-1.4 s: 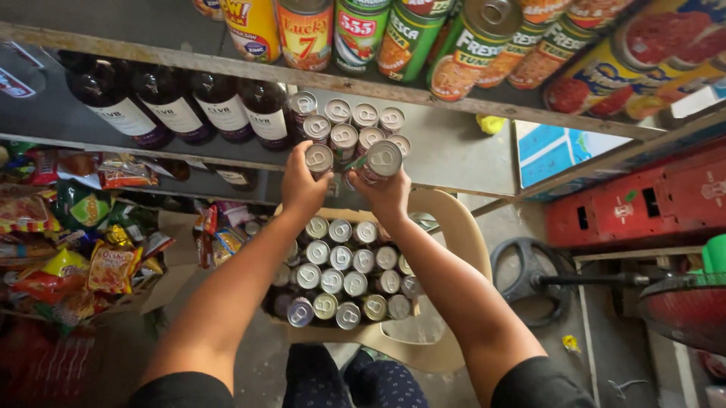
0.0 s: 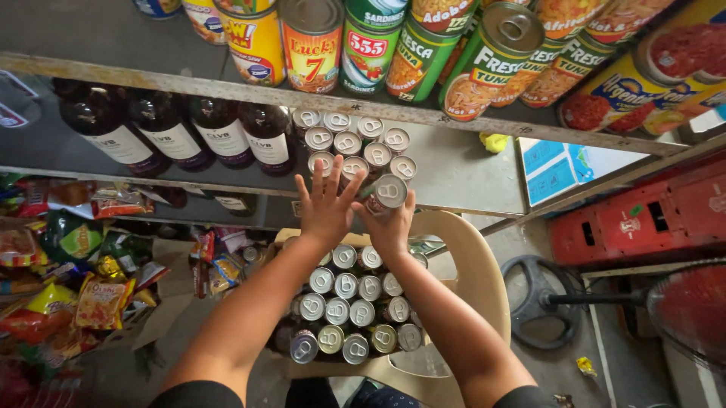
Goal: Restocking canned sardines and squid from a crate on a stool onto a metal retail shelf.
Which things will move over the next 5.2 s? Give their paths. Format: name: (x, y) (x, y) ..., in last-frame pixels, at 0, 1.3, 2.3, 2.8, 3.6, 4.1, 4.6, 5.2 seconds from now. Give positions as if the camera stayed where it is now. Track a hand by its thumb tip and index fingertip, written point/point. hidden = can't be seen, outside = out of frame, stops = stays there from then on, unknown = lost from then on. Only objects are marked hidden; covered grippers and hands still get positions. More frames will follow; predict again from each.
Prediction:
Young's Town sardine can: (354, 172) (361, 158) stops
Young's Town sardine can: (387, 195) (390, 159) stops
right hand: (352, 208)/(379, 187) (353, 209)/(372, 172) unknown

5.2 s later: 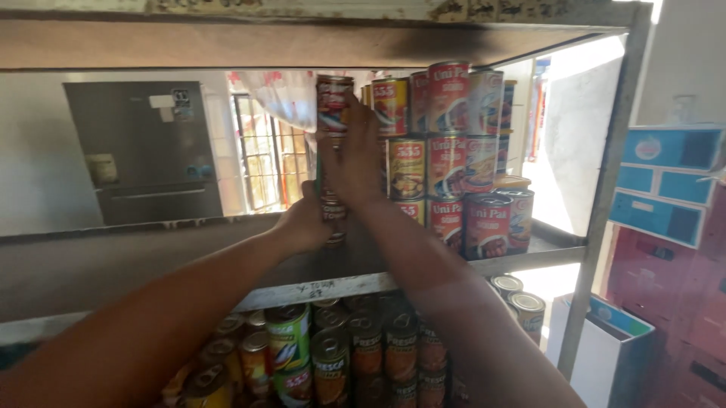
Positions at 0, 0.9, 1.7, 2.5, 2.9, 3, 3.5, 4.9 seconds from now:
Young's Town sardine can: (331, 220) (335, 237) outside outside outside outside outside outside
Young's Town sardine can: (331, 167) (351, 187) outside outside outside outside outside outside
Young's Town sardine can: (334, 105) hidden outside outside outside outside (417, 403) outside
left hand: (346, 224)/(314, 189) (345, 262)/(314, 170) outside outside outside outside outside outside
right hand: (320, 137)/(350, 95) (415, 141)/(414, 149) outside outside outside outside outside/(421, 395) outside

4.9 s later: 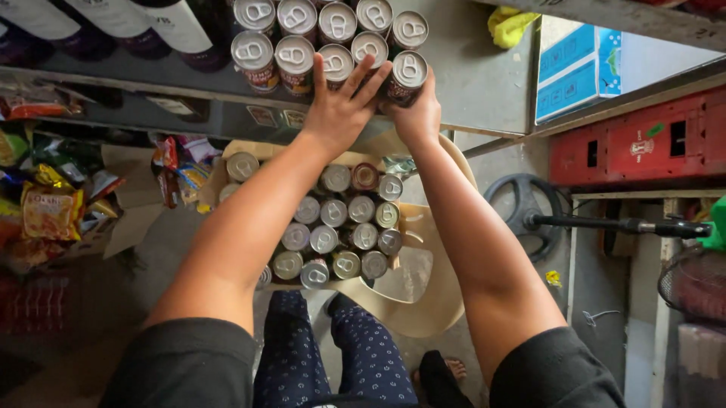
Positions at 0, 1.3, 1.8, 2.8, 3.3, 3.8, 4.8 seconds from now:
Young's Town sardine can: (406, 77) (416, 269) stops
left hand: (365, 107)/(374, 95) (383, 257)/(394, 197) unknown
right hand: (383, 103)/(421, 68) (424, 213)/(403, 180) unknown

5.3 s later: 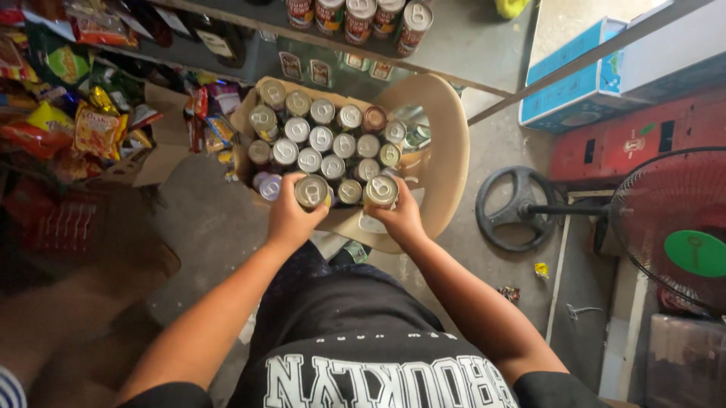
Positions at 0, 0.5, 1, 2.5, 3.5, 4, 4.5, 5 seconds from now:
yellow 555 tuna can: (312, 193) (353, 160) (416, 67) hidden (443, 46) stops
yellow 555 tuna can: (381, 193) (399, 170) (451, 83) hidden (472, 59) stops
left hand: (329, 205)/(306, 179) (362, 174)/(345, 142) (411, 88)/(416, 43) (464, 55)/(480, 42) unknown
right hand: (367, 209)/(380, 179) (383, 180)/(403, 155) (428, 94)/(461, 70) (470, 53)/(478, 15) unknown

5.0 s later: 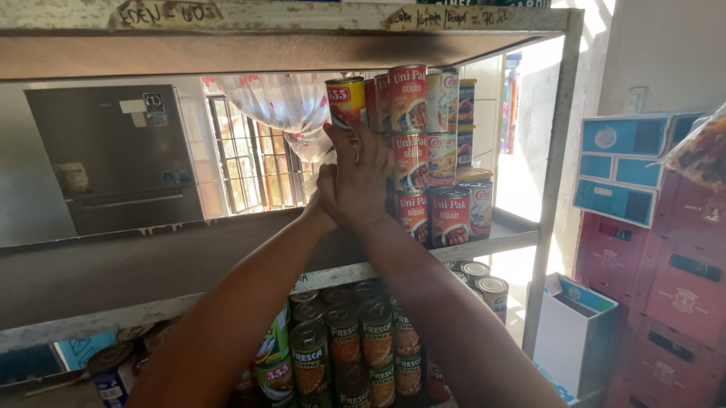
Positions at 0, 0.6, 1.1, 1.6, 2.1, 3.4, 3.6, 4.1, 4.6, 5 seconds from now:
red and yellow 555 sardine can: hidden hidden (331, 204) (329, 211) (371, 301) outside outside (425, 388) (398, 394) (398, 394)
red and yellow 555 sardine can: hidden hidden hidden hidden (386, 276) outside outside outside (429, 400) (428, 394)
red and yellow 555 sardine can: (347, 104) (353, 121) (344, 130) hidden hidden outside outside outside (440, 392) (459, 393)
left hand: (369, 194)/(368, 175) (352, 230)/(324, 178) (351, 235)/(329, 184) (348, 230)/(326, 180) (400, 318)/(368, 261) outside outside/(439, 402) (420, 402)/(404, 391) outside/(407, 406) outside/(425, 402)
right hand: (328, 169)/(334, 128) (329, 157)/(352, 123) (334, 160)/(359, 123) unknown

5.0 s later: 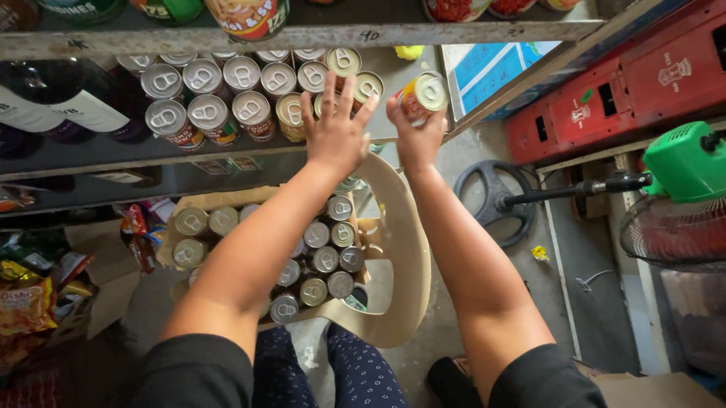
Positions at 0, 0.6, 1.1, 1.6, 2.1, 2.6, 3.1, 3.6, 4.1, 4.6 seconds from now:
red and yellow 555 sardine can: (366, 90) (310, 93) (310, 93) (310, 93) (310, 93) hidden hidden hidden hidden hidden
red and yellow 555 sardine can: (423, 97) (360, 117) (314, 171) (314, 171) (314, 171) hidden hidden hidden hidden hidden
left hand: (367, 134)/(375, 97) (324, 121)/(349, 97) (304, 151)/(311, 115) unknown
right hand: (391, 101)/(418, 90) (346, 135)/(377, 105) (334, 151)/(374, 96) (298, 37)/outside unknown

